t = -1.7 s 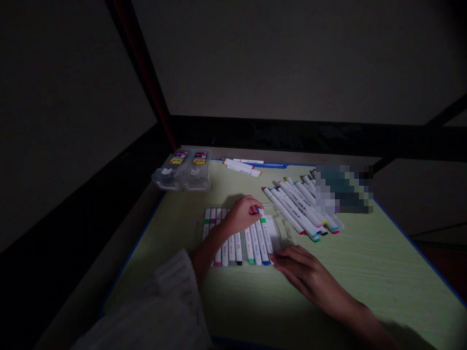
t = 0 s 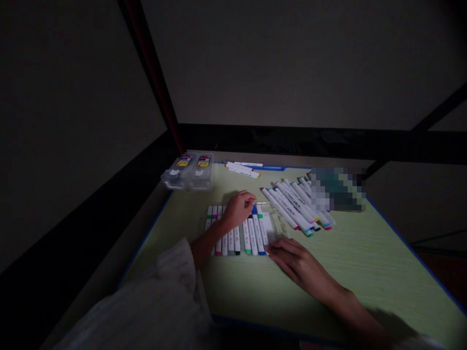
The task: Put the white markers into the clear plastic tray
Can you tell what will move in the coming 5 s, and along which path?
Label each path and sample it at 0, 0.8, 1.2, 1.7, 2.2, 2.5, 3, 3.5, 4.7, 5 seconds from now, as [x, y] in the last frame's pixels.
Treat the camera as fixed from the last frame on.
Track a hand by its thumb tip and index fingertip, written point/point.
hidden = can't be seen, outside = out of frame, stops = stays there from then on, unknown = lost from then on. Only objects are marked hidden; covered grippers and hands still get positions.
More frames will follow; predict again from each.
white marker with lime-green ends: [241, 171] hidden hidden [243, 174] [241, 175] [240, 177] [238, 179] [239, 180] [252, 178] [256, 181]
left hand: [250, 202]/[257, 203] [243, 166]/[249, 163] [240, 173]/[244, 167] [246, 182]/[248, 173] [246, 182]/[248, 174] [244, 181]/[247, 178] [242, 183]/[246, 181] [242, 184]/[246, 182] [251, 182]/[258, 179] [255, 183]/[260, 184]

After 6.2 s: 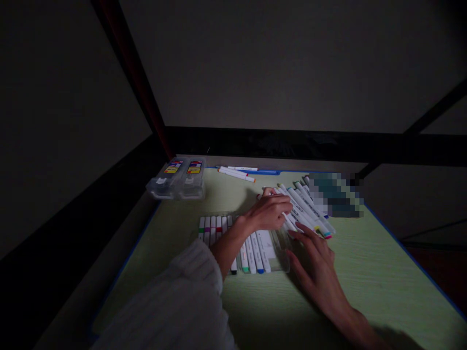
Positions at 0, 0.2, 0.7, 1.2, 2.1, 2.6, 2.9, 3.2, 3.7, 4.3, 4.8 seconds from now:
white marker with lime-green ends: [282, 211] [285, 214] [289, 217] [290, 219] [280, 224] [270, 232] [268, 234] [268, 235] [266, 238] stops
left hand: [280, 214]/[284, 219] [283, 217]/[287, 223] [288, 220]/[290, 227] [280, 206]/[292, 202] [277, 198]/[275, 199] [264, 209]/[263, 207] [262, 211]/[262, 209] [261, 212]/[261, 210] [261, 214]/[261, 212] stops
right hand: [290, 252]/[289, 235] [289, 253]/[287, 235] [291, 253]/[285, 240] [293, 252]/[285, 240] [285, 260]/[276, 246] [277, 267]/[265, 254] [275, 269]/[264, 254] [275, 270]/[262, 255] [276, 268]/[264, 251] [275, 270]/[267, 260] [273, 276]/[268, 263]

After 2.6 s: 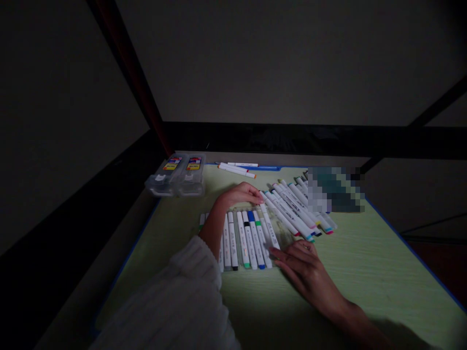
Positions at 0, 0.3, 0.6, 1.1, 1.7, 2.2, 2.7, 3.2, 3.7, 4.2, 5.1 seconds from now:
white marker with lime-green ends: [270, 228] [269, 230] [269, 231] [267, 234] stops
left hand: [264, 205]/[263, 203] [262, 207]/[262, 205] [261, 208]/[262, 206] [262, 210]/[261, 208] [262, 211]/[260, 209] [262, 211]/[259, 209] [261, 212]/[259, 210] [262, 212]/[259, 210] [261, 213]/[259, 210] [261, 213]/[260, 210] [248, 181]/[249, 179]
right hand: [278, 263]/[266, 250] [276, 265]/[264, 250] [275, 265]/[263, 251] [276, 264]/[264, 247] [276, 266]/[267, 256] [273, 272]/[268, 258] stops

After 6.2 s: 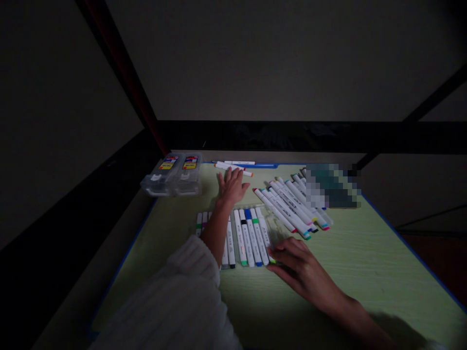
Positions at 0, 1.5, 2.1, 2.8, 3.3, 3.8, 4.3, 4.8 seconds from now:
white marker with orange ends: [234, 169] [237, 184] [239, 184] [240, 164] [238, 174] [242, 174] [251, 179] [267, 191]
left hand: [248, 183]/[243, 170] [241, 184]/[246, 181] [242, 183]/[246, 180] [243, 163]/[246, 167] [236, 159]/[244, 165] [241, 163]/[245, 152] [251, 170]/[243, 150] [267, 181]/[261, 158]

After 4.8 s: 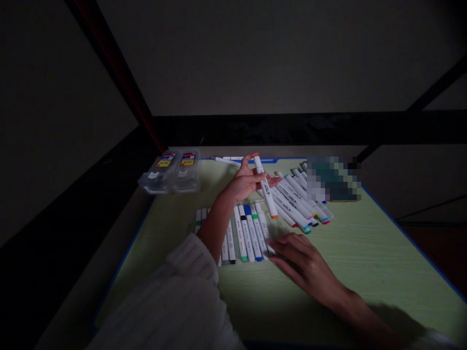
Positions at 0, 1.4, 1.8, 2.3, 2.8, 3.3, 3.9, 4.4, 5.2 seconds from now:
white marker with orange ends: [266, 186] [283, 204] [284, 206] [283, 208] [279, 213] [275, 217] [272, 224] [272, 227] [272, 228]
left hand: [266, 176]/[259, 153] [289, 195]/[288, 168] [291, 197]/[287, 166] [291, 196]/[287, 172] [276, 173]/[275, 177] [277, 183]/[271, 183] [274, 192]/[264, 193] [273, 194]/[264, 195] [272, 197]/[266, 196]
right hand: [275, 259]/[269, 249] [290, 246]/[287, 247] [289, 247]/[292, 251] [287, 252]/[274, 241] [287, 254]/[272, 242] [283, 254]/[270, 244] [282, 259]/[274, 257] [283, 260]/[276, 260] [285, 261]/[278, 260]

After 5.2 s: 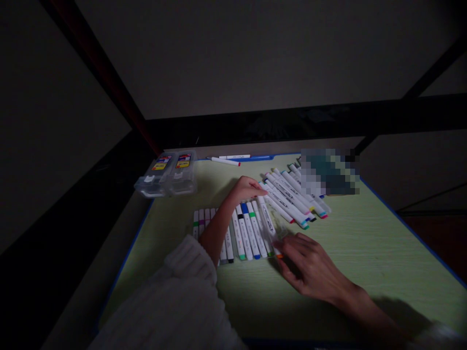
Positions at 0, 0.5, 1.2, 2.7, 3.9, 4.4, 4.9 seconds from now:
white marker with orange ends: [269, 226] [268, 227] [269, 226] [284, 197] stops
left hand: [269, 195]/[263, 193] [271, 196]/[261, 196] [270, 195]/[260, 196] [263, 176]/[265, 169] [260, 177]/[262, 171] [260, 176]/[263, 171] [248, 174]/[248, 166]
right hand: [282, 258]/[276, 258] [282, 259]/[275, 260] [282, 260]/[272, 258] [298, 229]/[295, 222] [310, 221]/[306, 214] [306, 224]/[302, 219] [292, 235]/[284, 232]

